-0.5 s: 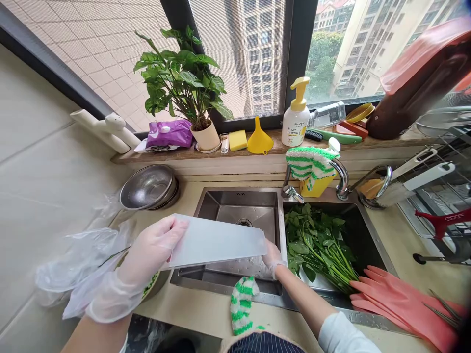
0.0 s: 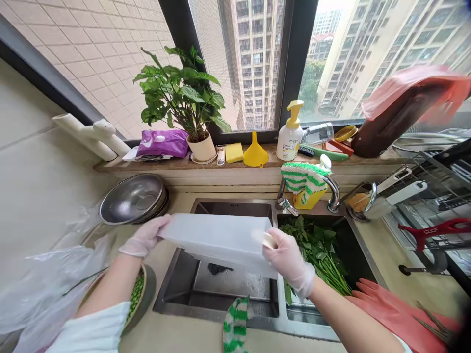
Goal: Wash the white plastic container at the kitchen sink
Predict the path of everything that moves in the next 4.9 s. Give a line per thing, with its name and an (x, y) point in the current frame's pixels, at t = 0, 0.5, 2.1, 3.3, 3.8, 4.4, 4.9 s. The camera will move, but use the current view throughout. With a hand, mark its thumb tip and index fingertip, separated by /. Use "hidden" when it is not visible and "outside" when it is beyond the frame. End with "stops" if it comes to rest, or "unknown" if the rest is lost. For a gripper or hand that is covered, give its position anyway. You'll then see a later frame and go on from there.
translucent white plastic container with handle: (217, 243) (252, 246) (254, 230) (251, 229) stops
green and white striped cloth: (304, 176) (304, 176) (363, 193) (367, 196) stops
chrome swivel faucet: (329, 183) (329, 183) (329, 183) (274, 176) (274, 177) (264, 176) (270, 183)
left hand: (173, 217)/(172, 220) (233, 228)/(242, 225) (244, 226)/(245, 221) (244, 229)/(246, 221) (242, 222)/(241, 209) (237, 225)/(236, 217) (239, 231)/(238, 222)
right hand: (262, 243)/(268, 247) (241, 213)/(245, 217) (379, 184)/(383, 175) (295, 212)/(290, 204) (293, 205)/(288, 200) (254, 202)/(248, 185) (254, 197)/(253, 194)

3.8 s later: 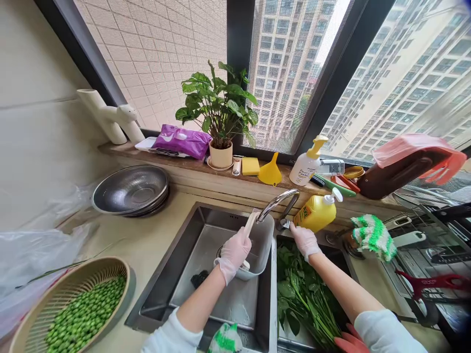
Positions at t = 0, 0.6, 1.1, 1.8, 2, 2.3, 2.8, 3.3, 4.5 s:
left hand: (249, 238)/(248, 225) (243, 241)/(241, 231) (244, 247)/(242, 237) (247, 250)/(245, 241) (248, 251)/(248, 241) (247, 250)/(246, 242) (248, 250)/(247, 243) (248, 250)/(248, 244) (224, 252)/(224, 246)
right hand: (298, 230)/(292, 224) (271, 221)/(265, 203) (273, 217)/(268, 213) (275, 287)/(274, 278) (270, 267)/(269, 260) (269, 266)/(267, 258) (270, 266)/(267, 258) (269, 266)/(267, 258) (212, 325)/(213, 330)

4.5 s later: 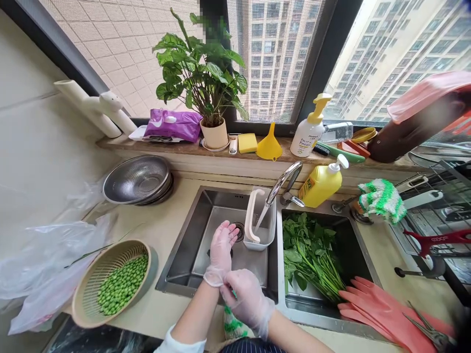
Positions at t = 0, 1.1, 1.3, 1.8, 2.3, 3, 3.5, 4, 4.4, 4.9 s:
left hand: (228, 227)/(228, 223) (235, 252)/(236, 244) (246, 241)/(247, 230) (249, 237)/(250, 227) (249, 236)/(250, 227) (249, 237)/(250, 227) (249, 238)/(250, 228) (249, 238)/(249, 227) (244, 243)/(246, 233) (229, 326)/(228, 321)
right hand: (223, 286)/(225, 290) (276, 262)/(273, 262) (275, 245)/(277, 234) (270, 239)/(273, 229) (269, 239)/(274, 229) (269, 239)/(274, 230) (269, 239)/(273, 230) (269, 239)/(273, 229) (270, 239)/(274, 230) (238, 306)/(232, 303)

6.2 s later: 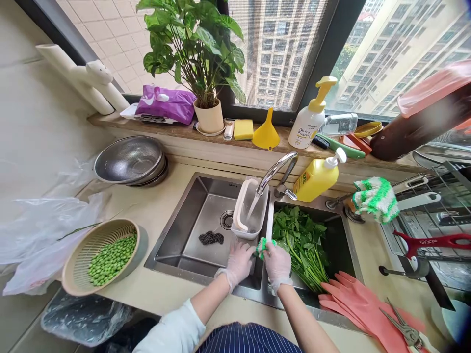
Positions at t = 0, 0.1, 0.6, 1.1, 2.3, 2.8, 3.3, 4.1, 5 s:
left hand: (248, 261)/(256, 253) (247, 271)/(255, 260) (229, 246)/(229, 233) (235, 227)/(235, 221) stops
right hand: (268, 251)/(267, 247) (268, 247)/(267, 244) (266, 269)/(262, 261) (267, 265)/(266, 251) (266, 260)/(266, 252) stops

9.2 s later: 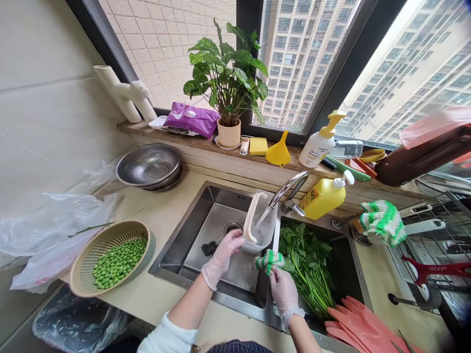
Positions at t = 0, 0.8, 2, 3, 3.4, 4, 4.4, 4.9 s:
right hand: (273, 271)/(270, 269) (273, 271)/(270, 270) (294, 211)/(294, 204) (299, 210)/(295, 204) (298, 210)/(294, 205) (295, 210)/(296, 205) (290, 207)/(294, 207) (288, 207)/(294, 207)

